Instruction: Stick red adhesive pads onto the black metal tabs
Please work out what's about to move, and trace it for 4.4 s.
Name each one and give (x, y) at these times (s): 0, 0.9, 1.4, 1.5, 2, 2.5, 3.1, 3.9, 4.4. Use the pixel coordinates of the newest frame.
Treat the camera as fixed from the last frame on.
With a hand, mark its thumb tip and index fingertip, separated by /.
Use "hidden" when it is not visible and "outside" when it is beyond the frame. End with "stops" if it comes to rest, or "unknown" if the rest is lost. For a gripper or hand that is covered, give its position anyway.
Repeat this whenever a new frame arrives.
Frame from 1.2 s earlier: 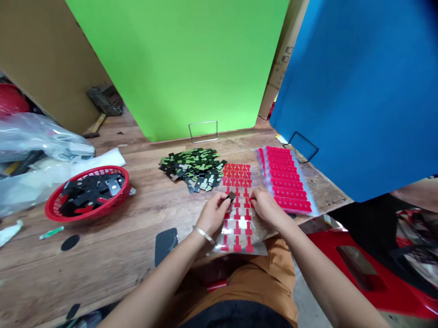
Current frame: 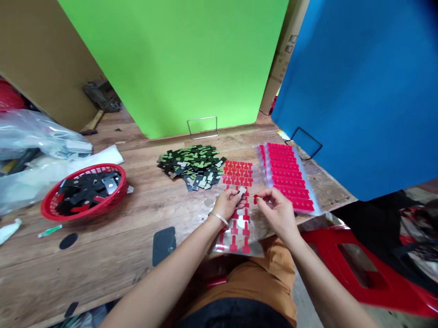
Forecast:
black metal tab: (242, 191) (221, 217) (222, 217) (223, 216) (220, 215) (220, 217) (220, 217) (144, 197) hidden
red adhesive pad: (256, 199) (225, 220) (228, 218) (228, 218) (221, 218) (221, 217) (221, 218) (147, 195) hidden
left hand: (245, 195)/(242, 196) (229, 227)/(228, 214) (230, 229)/(230, 214) (230, 226)/(230, 214) (223, 221)/(222, 212) (223, 221)/(224, 211) (222, 222)/(223, 214) (142, 201)/(147, 193) (179, 191)/(178, 194)
right hand: (259, 199)/(260, 197) (226, 221)/(230, 217) (227, 222)/(229, 218) (227, 221)/(229, 218) (229, 220)/(226, 218) (229, 211)/(228, 214) (227, 213)/(228, 210) (221, 215)/(222, 220) (221, 216)/(222, 220)

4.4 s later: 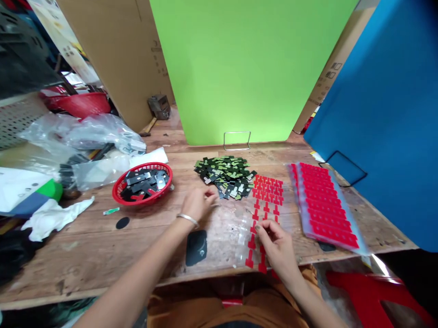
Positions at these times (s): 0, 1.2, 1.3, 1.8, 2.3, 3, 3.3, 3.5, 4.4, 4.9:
black metal tab: hidden (230, 189) (227, 189) (232, 213) (226, 219) (223, 208) (238, 211) (242, 207) (254, 190) (255, 191)
left hand: (216, 195)/(214, 198) (231, 190)/(230, 191) (228, 191)/(228, 190) (236, 221)/(236, 217) (224, 220)/(224, 226) (224, 212)/(223, 211) (240, 211)/(238, 210) (243, 206)/(241, 206) (256, 188)/(255, 188) (258, 188)/(256, 188)
right hand: (259, 228)/(258, 232) (255, 237)/(249, 240) (256, 234)/(249, 232) (239, 219)/(237, 217) (240, 228)/(230, 214) (269, 205)/(265, 203) (269, 196)/(266, 196) (267, 192)/(264, 192) (266, 192)/(264, 191) (268, 189)/(266, 182)

